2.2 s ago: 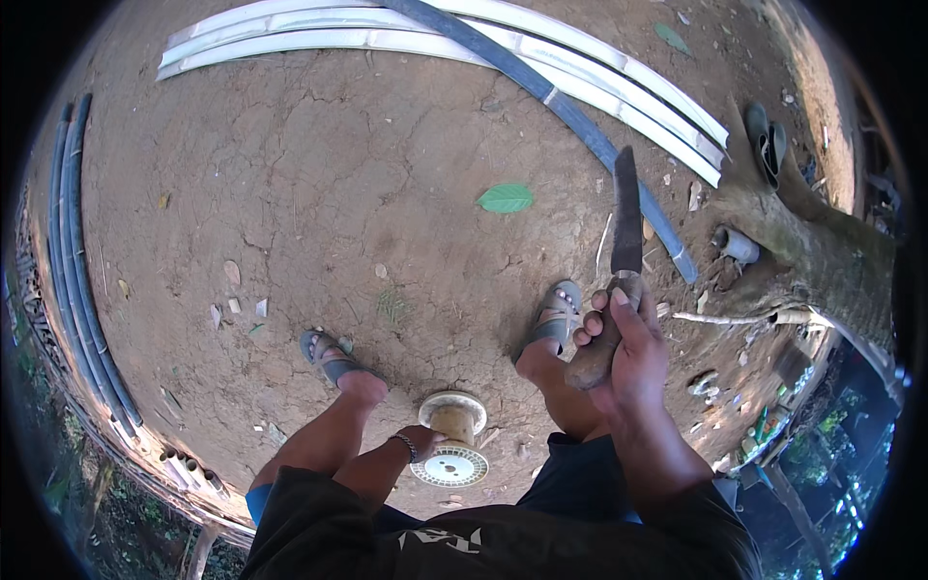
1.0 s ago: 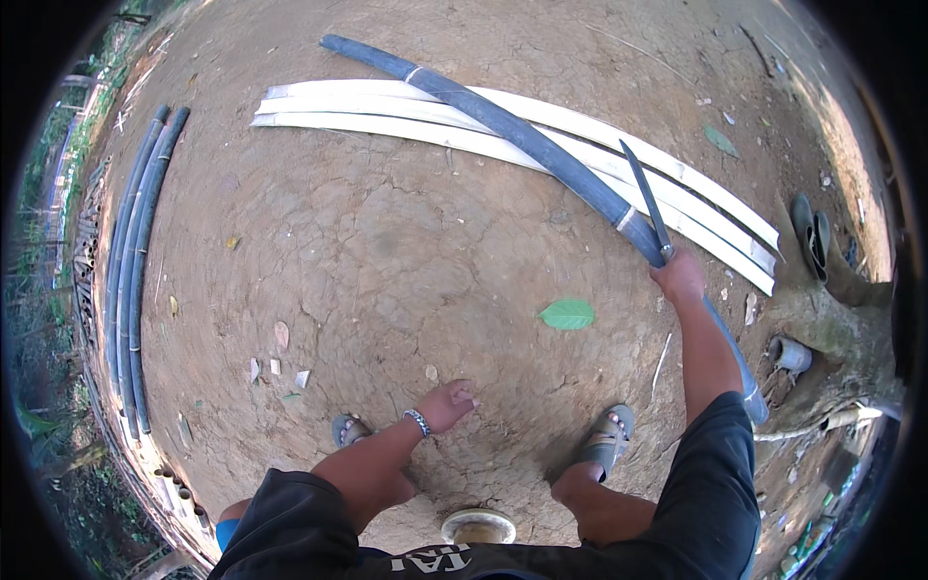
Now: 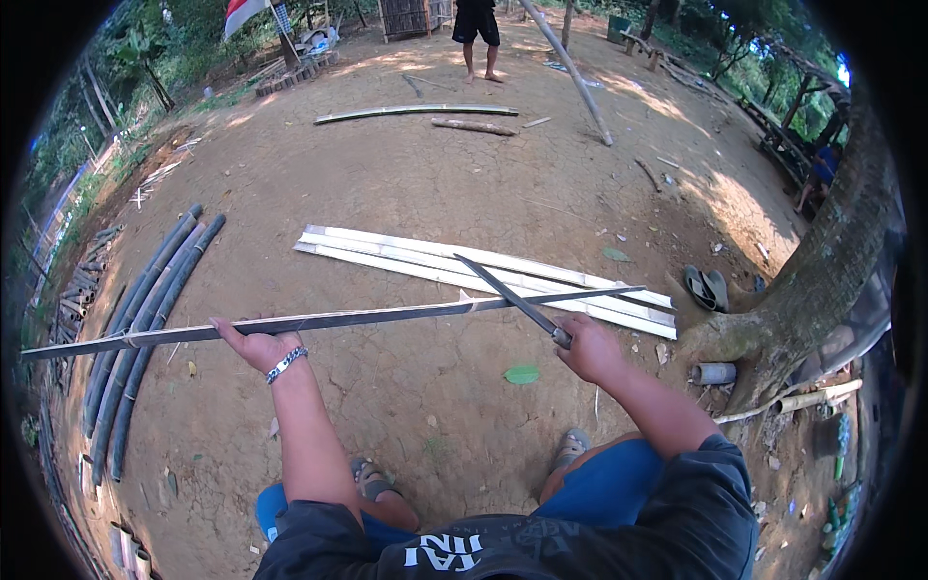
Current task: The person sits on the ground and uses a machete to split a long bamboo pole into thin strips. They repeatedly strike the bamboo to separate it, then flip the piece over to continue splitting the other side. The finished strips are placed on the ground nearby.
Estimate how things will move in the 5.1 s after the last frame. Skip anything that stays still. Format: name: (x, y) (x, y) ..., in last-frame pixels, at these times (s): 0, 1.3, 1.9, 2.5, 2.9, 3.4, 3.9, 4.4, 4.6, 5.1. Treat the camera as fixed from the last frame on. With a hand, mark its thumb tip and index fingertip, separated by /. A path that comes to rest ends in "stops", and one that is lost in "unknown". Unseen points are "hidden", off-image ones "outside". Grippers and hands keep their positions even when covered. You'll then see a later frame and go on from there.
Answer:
machete with wooden handle: (522, 306) (544, 402) (562, 395) (544, 410) (547, 404) (534, 414) (526, 418) (517, 427) (522, 424) (506, 418)
split bamboo strip, dark outside and pale inside: (326, 319) (208, 342) (224, 331) (243, 321) (230, 323) (176, 331) (170, 346) (155, 355) (188, 379) (183, 363)
left hand: (216, 320)/(235, 308) (132, 427)/(132, 349) (131, 391)/(135, 334) (134, 396)/(148, 342) (73, 388)/(93, 344) unknown
right hand: (562, 350)/(561, 322) (537, 440)/(541, 438) (547, 426)/(553, 427) (533, 449)/(535, 443) (536, 442)/(537, 433) (527, 455)/(527, 443) (521, 461)/(521, 444) (514, 469)/(519, 462) (517, 464)/(522, 459) (500, 465)/(503, 448)

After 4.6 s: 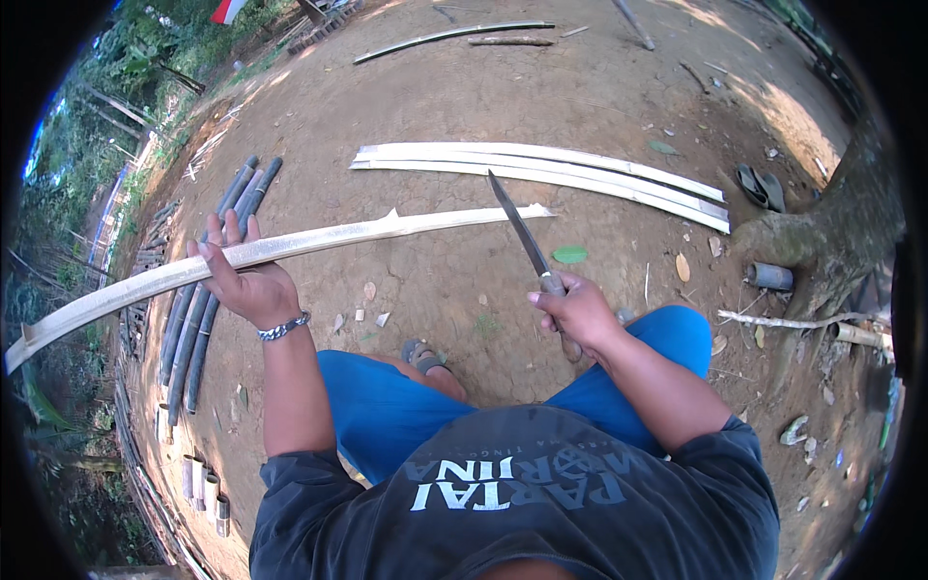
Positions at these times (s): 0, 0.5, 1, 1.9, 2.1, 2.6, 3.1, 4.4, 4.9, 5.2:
machete with wooden handle: (535, 257) (517, 249) (431, 224) (425, 255) (469, 249) (462, 255) (424, 271) (456, 260) (401, 260) (451, 253)
split bamboo strip, dark outside and pale inside: (246, 255) (236, 241) (245, 202) (280, 280) (281, 281) (282, 292) (275, 298) (270, 272) (264, 252) (271, 257)
left hand: (203, 250)/(198, 235) (183, 238)/(186, 202) (191, 194)/(192, 157) (194, 301)/(178, 255) (196, 308)/(180, 259) (201, 321)/(181, 270) (199, 323)/(180, 281) (142, 289)/(142, 244) (125, 251)/(131, 213) (129, 249)/(133, 222)
right hand: (532, 298)/(539, 295) (513, 295)/(519, 283) (454, 292)/(469, 261) (473, 322)/(476, 308) (500, 310)/(504, 297) (505, 316)/(504, 305) (477, 338)/(476, 325) (493, 311)/(491, 302) (474, 304)/(471, 295) (494, 302)/(493, 296)

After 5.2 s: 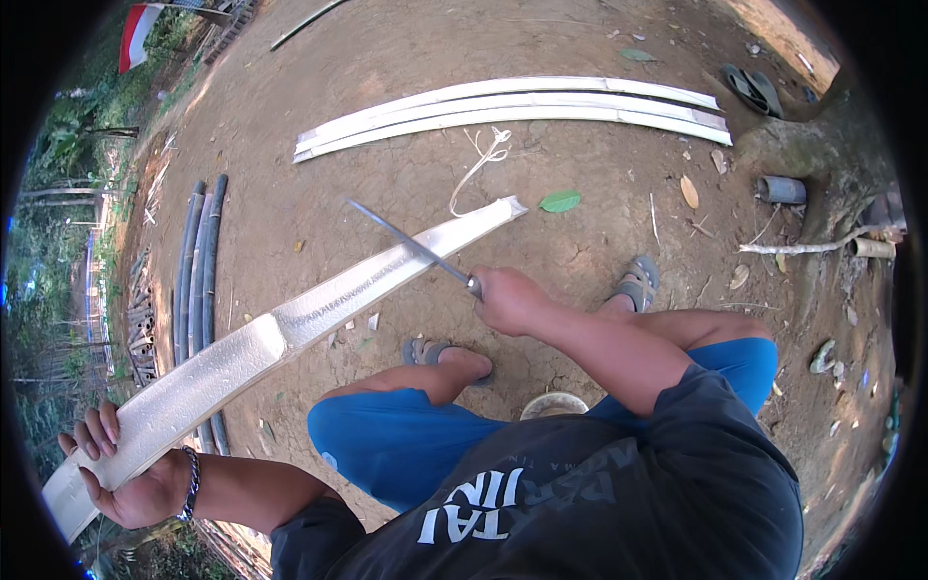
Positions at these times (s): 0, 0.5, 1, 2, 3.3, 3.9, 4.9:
machete with wooden handle: (425, 251) (384, 277) (408, 269) (538, 211) (541, 211) (510, 215) (535, 207)
split bamboo strip, dark outside and pale inside: (210, 377) (198, 371) (189, 360) (189, 349) (215, 397) (210, 399) (206, 390)
left hand: (88, 473)/(74, 441) (80, 451)/(71, 432) (65, 420)/(60, 398) (50, 392)/(49, 369) (113, 495)/(83, 470) (101, 485)/(71, 451) (109, 473)/(84, 438)
right hand: (491, 299)/(487, 289) (478, 297)/(474, 289) (491, 282)/(489, 273) (564, 244)/(565, 243) (557, 257)/(558, 252) (550, 252)/(552, 250) (560, 244)/(561, 243)

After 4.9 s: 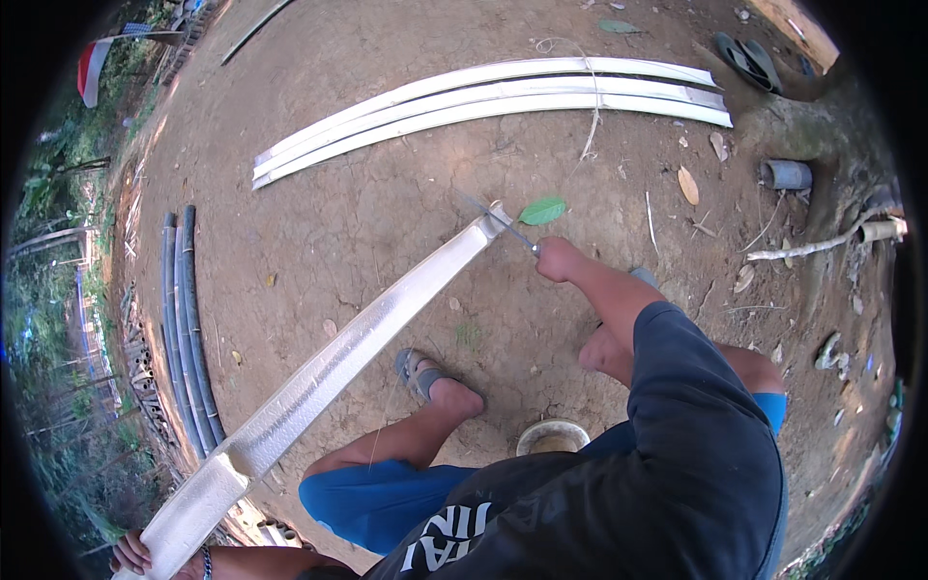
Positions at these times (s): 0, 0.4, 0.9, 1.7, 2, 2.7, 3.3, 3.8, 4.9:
machete with wooden handle: (508, 226) (488, 236) (478, 238) (526, 220) (515, 251) (349, 435) (380, 383) (355, 425) (425, 334)
split bamboo strip, dark outside and pale inside: (206, 499) (205, 502) (209, 506) (205, 500) (201, 481) (239, 574) outside outside (266, 576)
left hand: outside/(126, 570) outside/(124, 567) outside outside/(123, 574) (133, 573)/(119, 555) outside outside outside outside
right hand: (540, 267)/(541, 264) (545, 269)/(547, 267) (526, 283)/(529, 275) (547, 268)/(552, 266) (527, 289)/(530, 280) (438, 488)/(435, 468) (458, 439)/(458, 420) (448, 471)/(446, 450) (484, 400)/(485, 382)

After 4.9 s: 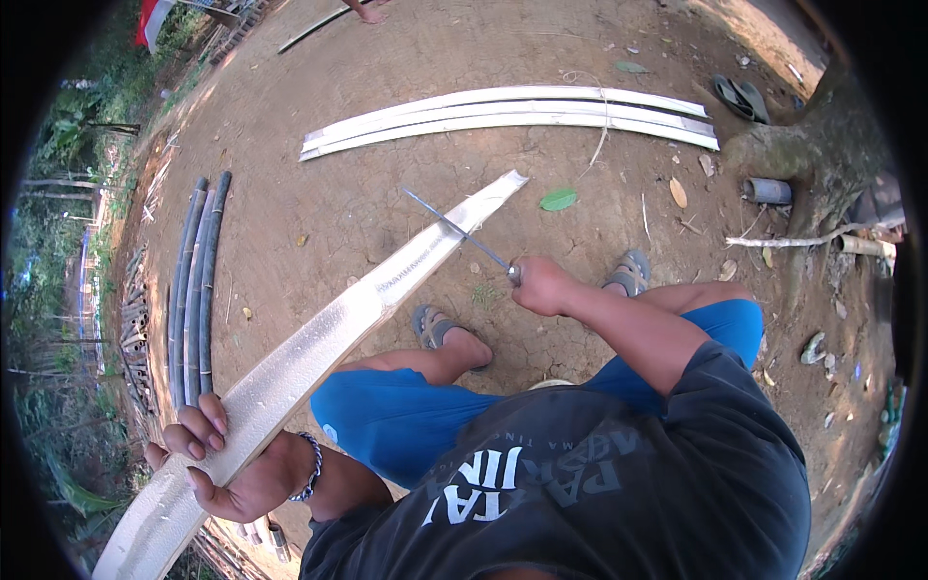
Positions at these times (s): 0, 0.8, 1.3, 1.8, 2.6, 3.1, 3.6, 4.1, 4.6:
machete with wooden handle: (468, 238) (384, 276) (393, 264) (488, 203) (515, 187) (406, 259) (465, 232) (511, 222) (475, 250)
split bamboo strip, dark outside and pale inside: (276, 389) (259, 343) (257, 346) (249, 325) (229, 325) (194, 356) (170, 355) (184, 379) (187, 399)
left hand: (191, 480)/(160, 446) (147, 421)/(134, 393) (142, 427)/(132, 400) (128, 393)/(121, 373) (111, 373)/(110, 357) (82, 390)/(83, 377) (62, 369)/(63, 350) (78, 403)/(75, 375) (96, 421)/(93, 399)
right hand: (510, 299)/(510, 288) (475, 300)/(469, 292) (486, 291)/(482, 282) (515, 248)/(513, 245) (532, 228)/(533, 227) (485, 280)/(480, 275) (517, 261)/(515, 259) (528, 260)/(526, 258) (536, 267)/(536, 266)

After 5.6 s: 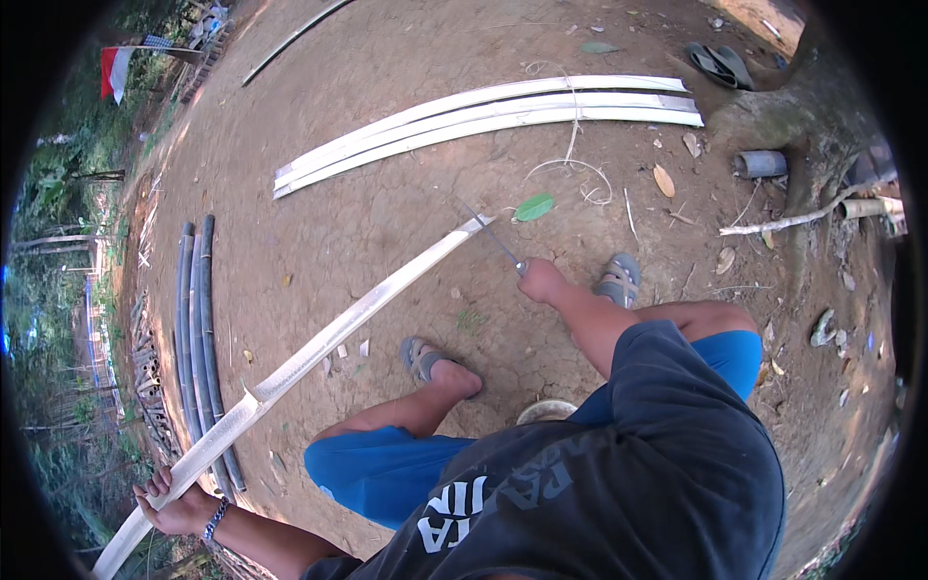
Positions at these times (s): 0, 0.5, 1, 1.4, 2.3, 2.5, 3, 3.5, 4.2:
machete with wooden handle: (497, 242) (530, 234) (469, 239) (389, 255) (371, 256) (343, 296) (383, 272) (400, 256) (364, 269)
split bamboo strip, dark outside and pale inside: (220, 436) (224, 442) (217, 450) (200, 426) (217, 425) (218, 434) (228, 423) (221, 424) (226, 406)
left hand: (139, 493)/(143, 488) (151, 490)/(157, 487) (143, 513)/(158, 496) (152, 483)/(156, 443) (164, 489)/(167, 443) (164, 489)/(167, 447) (164, 493)/(176, 448) (163, 491)/(174, 453) (156, 479)/(169, 445)
right hand: (523, 278)/(526, 273) (552, 267)/(554, 262) (491, 278)/(497, 272) (435, 313)/(439, 301) (435, 318)/(434, 308) (437, 316)/(436, 306) (447, 320)/(442, 310) (459, 311)/(451, 300) (452, 293)/(446, 283)

